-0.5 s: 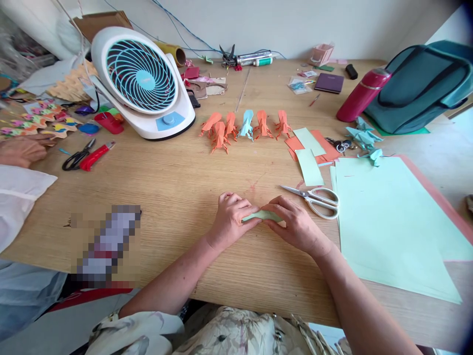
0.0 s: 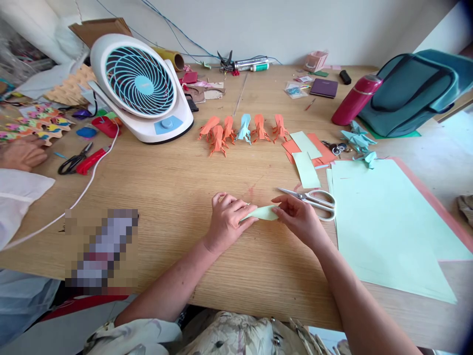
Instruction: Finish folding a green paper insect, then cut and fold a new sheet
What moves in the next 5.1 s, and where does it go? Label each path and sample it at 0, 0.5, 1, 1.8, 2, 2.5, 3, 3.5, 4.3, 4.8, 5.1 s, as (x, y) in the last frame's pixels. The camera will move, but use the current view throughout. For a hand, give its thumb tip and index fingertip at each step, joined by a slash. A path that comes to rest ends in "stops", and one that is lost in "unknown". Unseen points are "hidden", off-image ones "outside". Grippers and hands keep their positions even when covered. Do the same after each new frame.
right hand: (272, 208)/(272, 205) (274, 207)/(271, 208) (268, 216)/(263, 205) (267, 218)/(262, 205) (265, 215)/(262, 207) (266, 217)/(263, 203) (267, 214)/(267, 204) (266, 210)/(265, 204) (273, 204)/(274, 206) (270, 211)/(267, 206) (271, 209)/(270, 210)

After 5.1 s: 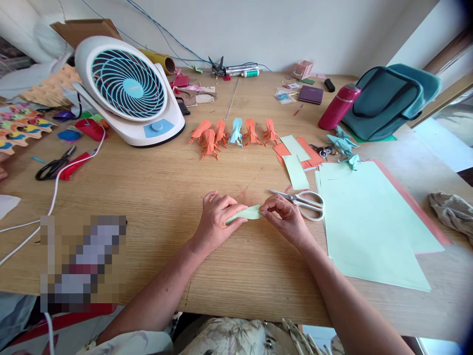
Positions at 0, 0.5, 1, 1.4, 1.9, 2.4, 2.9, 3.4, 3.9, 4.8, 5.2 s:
green folded paper insect: (248, 213) (248, 215) (247, 218) (245, 218) (243, 218) (242, 220) (242, 222) (243, 223) (243, 226) (243, 222) (244, 222)
left hand: (246, 217)/(247, 209) (247, 217)/(248, 210) (251, 226)/(247, 214) (247, 234)/(244, 207) (232, 225)/(238, 215) (233, 225)/(239, 217) (235, 226)/(240, 219) (236, 228)/(241, 221) stops
right hand: (263, 211)/(262, 212) (259, 220)/(250, 211) (254, 224)/(249, 215) (255, 222)/(251, 214) (255, 223)/(246, 213) (255, 224)/(244, 215) (252, 225)/(244, 219) (250, 226)/(243, 219) (249, 228)/(243, 223) (249, 225)/(247, 220) (250, 226)/(249, 221)

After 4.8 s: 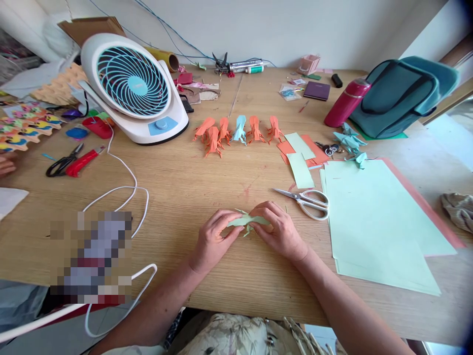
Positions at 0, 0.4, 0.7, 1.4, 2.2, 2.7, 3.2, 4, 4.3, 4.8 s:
left hand: (239, 226)/(244, 218) (241, 226)/(245, 218) (241, 227)/(245, 220) (241, 230)/(245, 222) (242, 227)/(246, 221) (237, 218)/(232, 219) (232, 219)/(233, 228) (233, 219)/(231, 229) (235, 220)/(232, 229) (247, 227)/(241, 216)
right hand: (252, 224)/(250, 218) (253, 224)/(252, 219) (253, 224)/(249, 218) (253, 228)/(250, 224) (263, 215)/(259, 202) (270, 205)/(268, 203) (252, 230)/(258, 242) (267, 213)/(264, 218) (264, 217)/(258, 218) (273, 207)/(268, 211)

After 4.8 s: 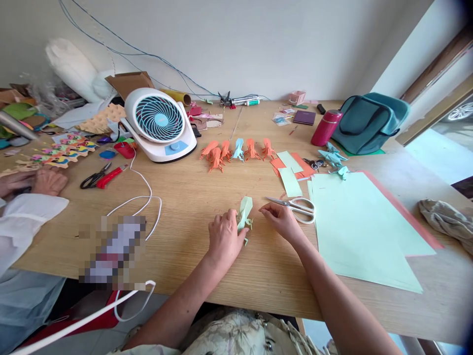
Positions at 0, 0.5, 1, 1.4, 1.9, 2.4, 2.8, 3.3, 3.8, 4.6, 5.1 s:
green folded paper insect: (245, 214) (231, 189) (231, 155) stops
left hand: (243, 229)/(237, 219) (229, 199)/(223, 190) (233, 163)/(224, 156) (233, 163)/(224, 155) (212, 162)/(213, 158) (224, 173)/(225, 166) (222, 167)/(226, 166) (217, 168)/(221, 165) (219, 181)/(222, 180) (229, 183)/(232, 183) (233, 186)/(235, 187)

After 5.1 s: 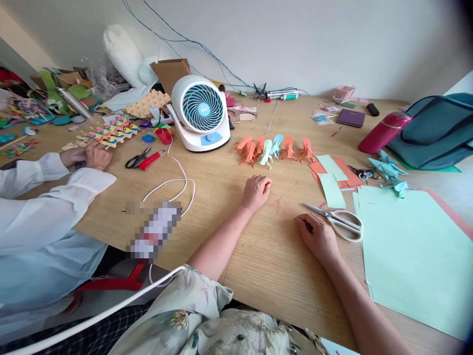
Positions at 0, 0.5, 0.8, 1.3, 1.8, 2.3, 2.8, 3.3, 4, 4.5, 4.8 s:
left hand: (268, 185)/(271, 186) (263, 182)/(266, 183) (265, 182)/(267, 184) (269, 179)/(271, 182) (267, 177)/(269, 179) (265, 176)/(268, 178) (265, 177)/(268, 178) stops
right hand: (298, 220)/(296, 223) (300, 220)/(296, 221) (299, 219)/(297, 221) (300, 218)/(297, 220) (299, 219)/(297, 220) (298, 218)/(295, 219) (298, 219)/(294, 220) (299, 220)/(294, 220) (299, 221)/(294, 220) (305, 219)/(298, 217) (340, 224)/(332, 214)

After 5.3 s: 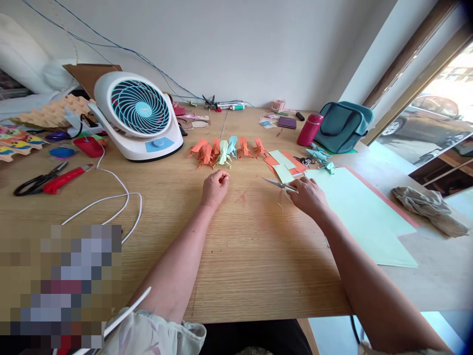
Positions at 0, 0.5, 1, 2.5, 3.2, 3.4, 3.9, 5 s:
white-handled scissors: (290, 187) (287, 177) (287, 178) (287, 178) (287, 178) (287, 178) (289, 180) (297, 173)
large light green paper sheet: (355, 215) (355, 215) (350, 219) (344, 225) (249, 207) (253, 204) (252, 209) (258, 209)
left hand: (225, 179)/(229, 180) (225, 179)/(229, 179) (230, 180)/(232, 182) (243, 186)/(245, 188) (219, 164)/(242, 180) (235, 180)/(237, 182) (230, 181)/(233, 180) (234, 182)/(235, 181)
right hand: (289, 191)/(288, 189) (295, 191)/(294, 183) (357, 267)/(352, 238) (337, 247)/(332, 238) (256, 249)/(254, 256) (250, 248)/(249, 250) (285, 185)/(285, 174) (274, 202)/(277, 190)

